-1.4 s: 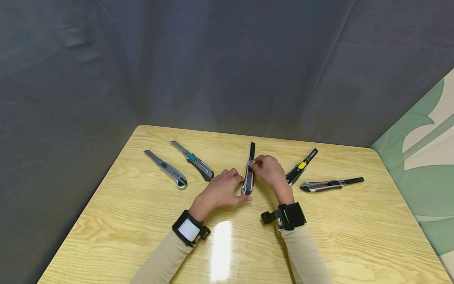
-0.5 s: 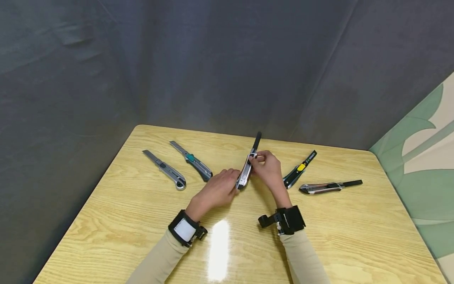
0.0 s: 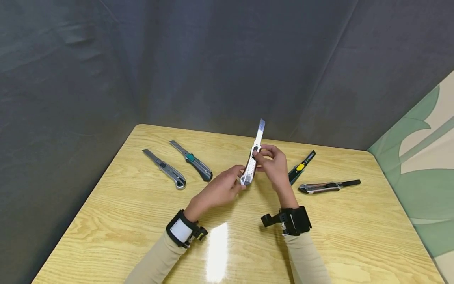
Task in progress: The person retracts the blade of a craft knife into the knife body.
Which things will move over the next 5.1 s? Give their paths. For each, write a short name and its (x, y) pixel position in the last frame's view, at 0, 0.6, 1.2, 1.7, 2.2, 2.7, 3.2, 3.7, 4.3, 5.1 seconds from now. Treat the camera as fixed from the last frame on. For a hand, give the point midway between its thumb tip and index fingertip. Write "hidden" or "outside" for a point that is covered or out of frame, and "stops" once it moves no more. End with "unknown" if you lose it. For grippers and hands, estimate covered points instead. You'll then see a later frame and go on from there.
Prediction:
silver and black craft knife: (251, 163) (246, 164) (247, 165) (246, 166) (247, 167) (246, 168) stops
right hand: (261, 150) (254, 150) (254, 150) (253, 153) (253, 153) (252, 154) (251, 155) (248, 155) (249, 154) (247, 158)

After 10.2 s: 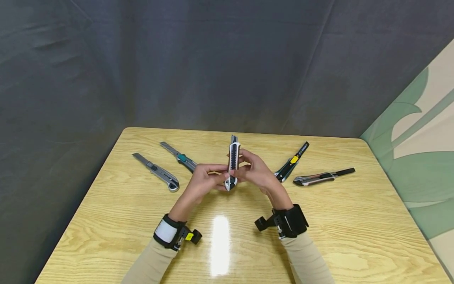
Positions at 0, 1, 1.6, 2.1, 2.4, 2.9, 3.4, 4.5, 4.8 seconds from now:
silver and black craft knife: (233, 163) (232, 166) (232, 173) (231, 180) (231, 181) (230, 183) (231, 187) stops
left hand: (236, 171) (234, 173) (234, 180) (233, 187) (233, 188) (232, 187) (231, 186) stops
right hand: (235, 164) (234, 167) (237, 168) (237, 176) (237, 178) (237, 179) (238, 180) (289, 157) (297, 157)

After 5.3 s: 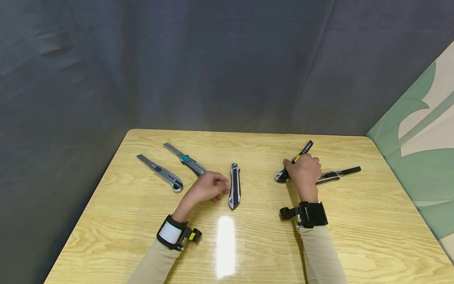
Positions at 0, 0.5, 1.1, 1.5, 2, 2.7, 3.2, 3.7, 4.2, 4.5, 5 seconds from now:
dark green craft knife with yellow slider: (292, 163) (292, 162) (290, 159) (286, 162) (277, 159) (251, 162) (245, 161) (245, 158) (249, 159) stops
left hand: (234, 184) (235, 183) (235, 183) (236, 183) (241, 183) (250, 183) (249, 182) (248, 176) stops
right hand: (300, 162) (298, 165) (294, 163) (291, 159) (282, 155) (254, 158) (249, 156) (250, 152) (254, 147) (252, 150) (252, 152)

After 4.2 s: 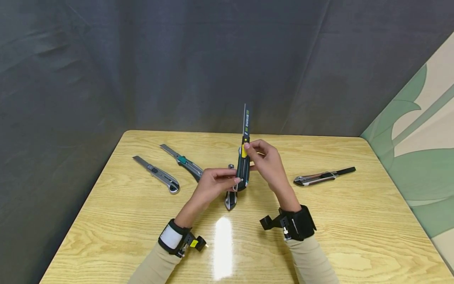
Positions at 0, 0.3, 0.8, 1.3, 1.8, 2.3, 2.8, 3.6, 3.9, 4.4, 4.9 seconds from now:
right hand: (250, 147) (248, 150) (248, 153) (247, 154) (247, 153) (245, 155) (243, 156) stops

